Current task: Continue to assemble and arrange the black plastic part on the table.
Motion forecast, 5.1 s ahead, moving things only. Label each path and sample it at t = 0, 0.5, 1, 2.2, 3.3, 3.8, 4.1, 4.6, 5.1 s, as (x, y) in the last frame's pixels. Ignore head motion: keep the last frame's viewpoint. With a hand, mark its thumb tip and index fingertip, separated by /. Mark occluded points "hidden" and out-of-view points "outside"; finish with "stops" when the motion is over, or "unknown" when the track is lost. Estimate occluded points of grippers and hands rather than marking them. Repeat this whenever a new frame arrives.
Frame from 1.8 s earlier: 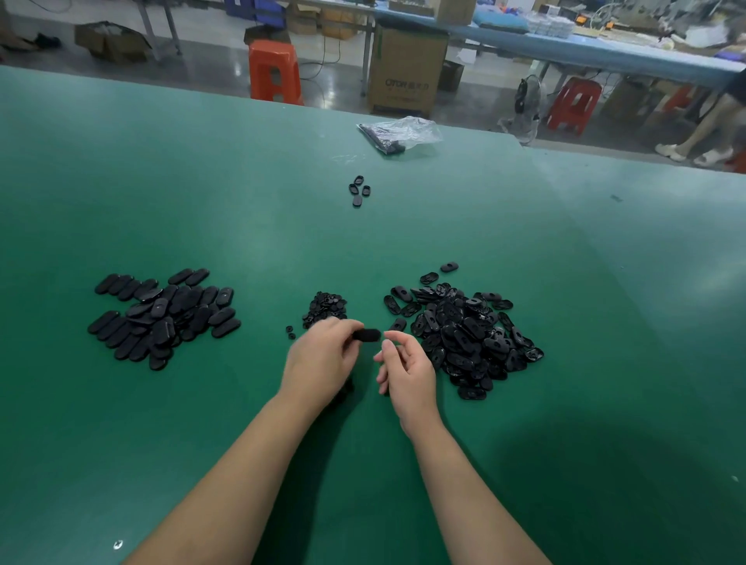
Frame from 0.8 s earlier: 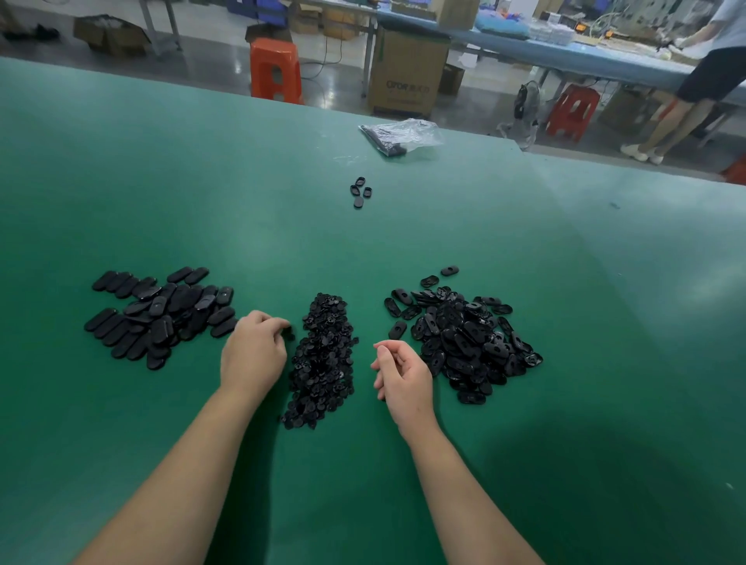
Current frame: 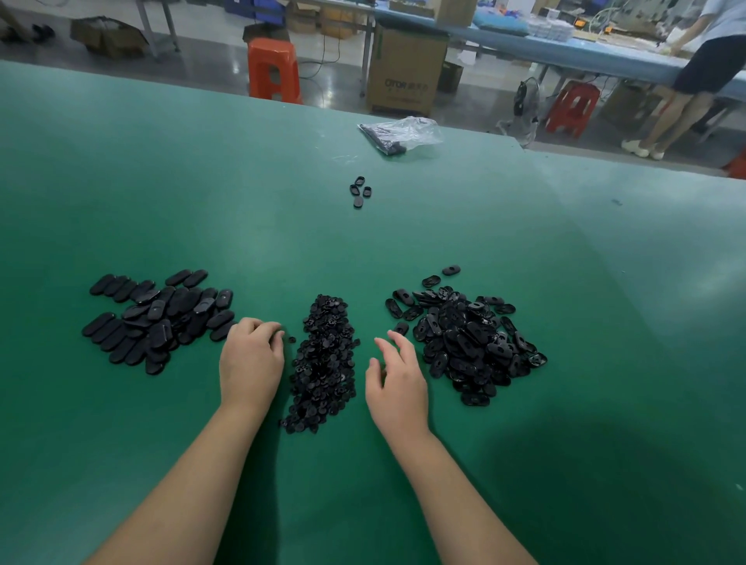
black oval plastic shell: (401, 330) (393, 349) (385, 368) (383, 348) (369, 352) (378, 351) stops
small black plastic insert: hidden hidden hidden (278, 327) (296, 331) hidden hidden hidden hidden
left hand: (275, 333)/(274, 332) (275, 333)/(275, 334) (275, 335)/(276, 336) (275, 332)/(278, 326) (292, 332)/(300, 329) (365, 349)/(371, 346) stops
right hand: (375, 358)/(377, 339) (375, 326)/(388, 303) (403, 362)/(383, 334) (379, 351)/(380, 340) (381, 352)/(364, 345) (379, 353)/(369, 344) stops

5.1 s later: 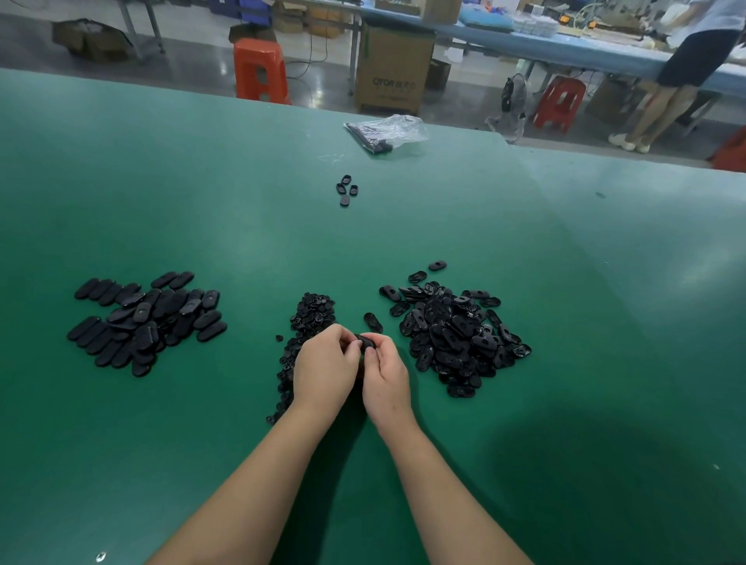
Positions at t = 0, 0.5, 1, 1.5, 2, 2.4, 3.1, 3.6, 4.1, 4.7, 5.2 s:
black oval plastic shell: (365, 343) (369, 343) (368, 344) (370, 344) (372, 344) (375, 345) (284, 325) (187, 349) stops
left hand: (354, 339)/(353, 346) (355, 344)/(358, 347) (361, 348)/(367, 342) (361, 347)/(367, 345) (362, 345)/(364, 347) (360, 343)/(365, 340) (276, 336)/(271, 320) (181, 360)/(167, 340) (270, 333)/(273, 332) stops
right hand: (369, 349)/(360, 339) (368, 347)/(362, 346) (373, 348)/(365, 343) (374, 346)/(365, 344) (374, 348)/(364, 344) (372, 346)/(367, 345) (370, 344)/(361, 342) (365, 347)/(358, 348) (364, 349)/(356, 350) (364, 348)/(351, 344) (367, 332)/(371, 330)

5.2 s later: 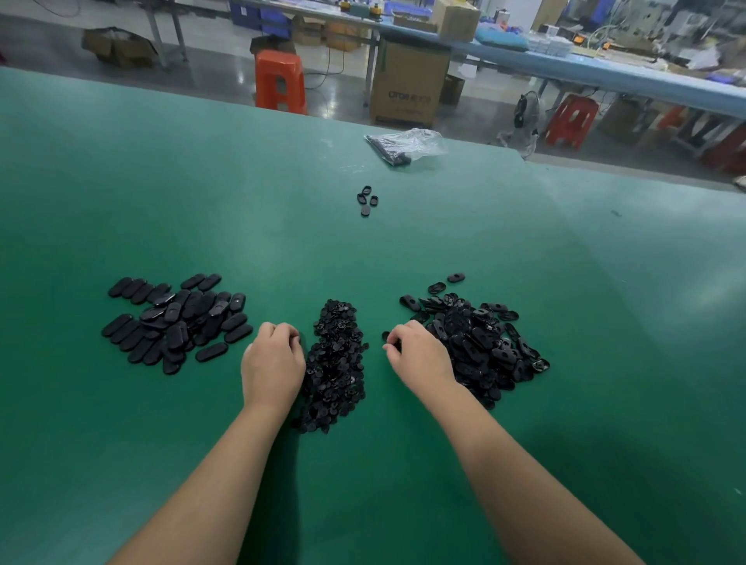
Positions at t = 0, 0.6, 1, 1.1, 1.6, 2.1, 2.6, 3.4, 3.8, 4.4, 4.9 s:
black oval plastic shell: (390, 339) (401, 343) (394, 351) (391, 352) (392, 352) (390, 354) (386, 348) (381, 347) (387, 351) (389, 348) (392, 348)
small black plastic insert: hidden hidden hidden hidden (290, 340) (293, 339) (288, 331) (343, 329) hidden hidden hidden
left hand: (291, 338)/(294, 341) (290, 341)/(291, 342) (288, 343)/(289, 342) (291, 344)/(292, 343) (276, 341)/(278, 333) (288, 341)/(288, 342) (285, 334)/(288, 329) (337, 333)/(342, 331) (374, 351)/(380, 350) (387, 348)/(378, 344) (385, 352)/(388, 352)
right hand: (388, 341)/(392, 338) (403, 345)/(401, 332) (398, 354)/(389, 341) (397, 356)/(386, 346) (395, 356)/(389, 349) (395, 354)/(389, 352) (390, 357)/(387, 358) (388, 355)/(382, 350) (387, 356)/(382, 353) (395, 353)/(386, 355) (399, 350)/(391, 357)

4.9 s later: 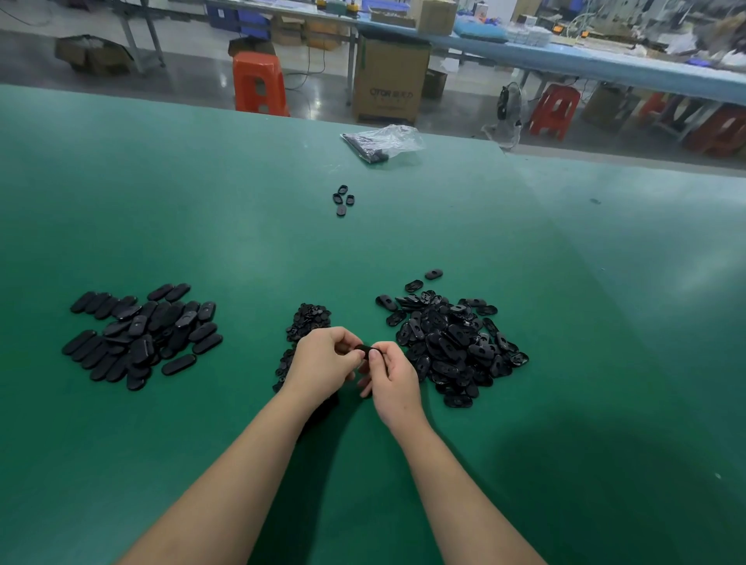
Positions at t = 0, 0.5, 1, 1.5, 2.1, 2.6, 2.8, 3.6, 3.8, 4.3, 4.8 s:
black oval plastic shell: (366, 351) (366, 351) (366, 350) (369, 350) (211, 325) (182, 346) (170, 355) stops
left hand: (358, 355)/(360, 355) (359, 354)/(359, 355) (360, 353)/(358, 354) (359, 353)/(363, 343) (205, 336)/(195, 320) (213, 341)/(214, 326) (269, 336)/(277, 324) (269, 354)/(287, 337) (261, 359)/(275, 344) (261, 354)/(267, 343) (267, 348)/(271, 344)
right hand: (374, 352)/(365, 359) (373, 353)/(364, 359) (371, 354)/(364, 358) (372, 352)/(366, 359) (369, 352)/(362, 356) (367, 353)/(361, 356) (367, 354)/(360, 357) (365, 356)/(358, 358) (366, 356)/(359, 360) (364, 362)/(356, 361) (415, 370)/(424, 345)

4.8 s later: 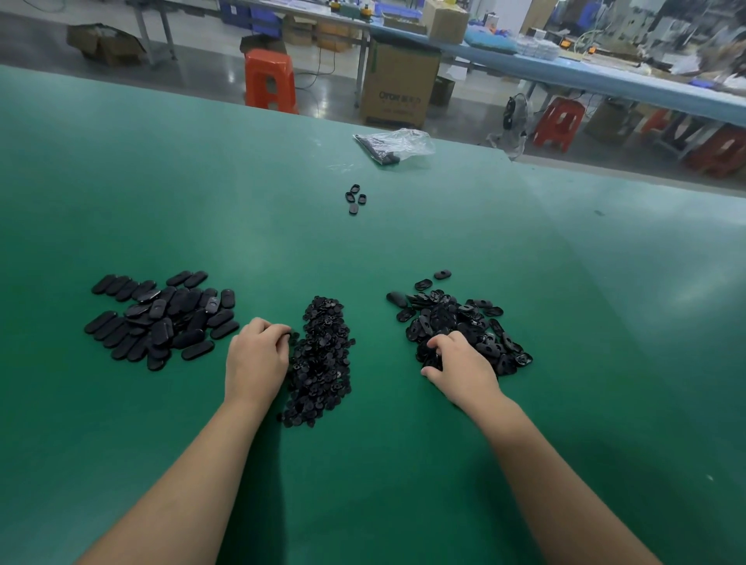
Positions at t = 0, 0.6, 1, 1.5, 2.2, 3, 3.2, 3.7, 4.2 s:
black oval plastic shell: hidden (422, 354) (389, 344) (375, 344) (371, 342) (377, 344) (378, 344) (383, 342) (384, 341)
small black plastic insert: (293, 337) (287, 331) (283, 327) (278, 323) (281, 326) (340, 324) (358, 334) hidden hidden
left hand: (281, 337)/(285, 333) (289, 339)/(291, 337) (287, 339)/(292, 337) (269, 328)/(275, 319) (279, 326)/(283, 329) (335, 329)/(337, 323) (354, 339)/(356, 337) (371, 344)/(373, 343) (373, 341)/(376, 341)
right hand: (423, 365)/(432, 342) (416, 356)/(433, 357) (387, 346)/(385, 342) (384, 348)/(376, 343) (379, 348)/(371, 339) (375, 347)/(381, 344) (380, 348)/(379, 337) (389, 345)/(378, 346) (389, 344)/(380, 347)

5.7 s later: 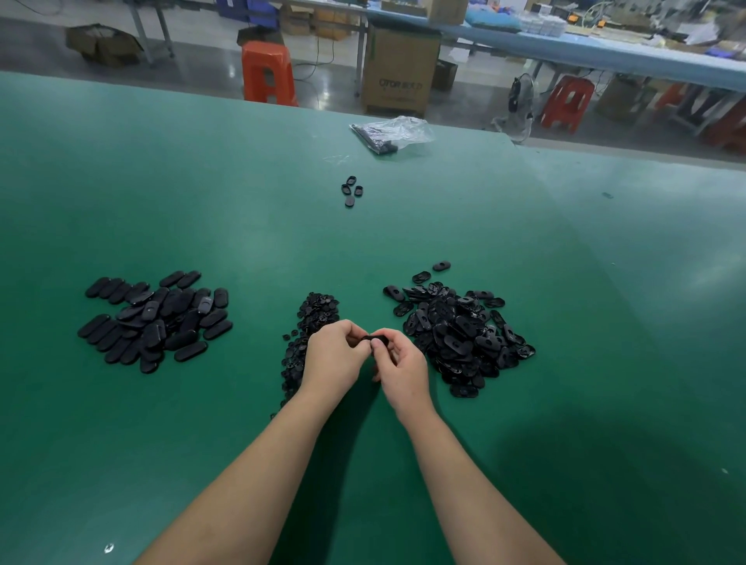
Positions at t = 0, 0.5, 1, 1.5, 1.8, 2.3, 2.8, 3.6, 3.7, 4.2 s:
black oval plastic shell: (375, 340) (377, 340) (285, 312) (189, 304) hidden hidden hidden hidden hidden hidden
black oval plastic shell: hidden hidden hidden hidden hidden hidden hidden (398, 340) (396, 335) (365, 345)
left hand: (366, 341)/(367, 342) (364, 341)/(369, 333) (283, 320)/(279, 307) (192, 310)/(183, 296) (277, 321)/(278, 321) (281, 331)/(281, 331) (274, 329)/(271, 335) (274, 328)/(272, 336) (273, 327)/(271, 333) (266, 325)/(272, 326)
right hand: (375, 342)/(369, 340) (378, 339)/(375, 343) (378, 338)/(372, 338) (376, 338)/(368, 343) (376, 339)/(368, 344) (366, 350)/(358, 351) (402, 346)/(402, 328) (401, 341)/(400, 338) (400, 333)/(400, 330) (372, 347)/(369, 334)

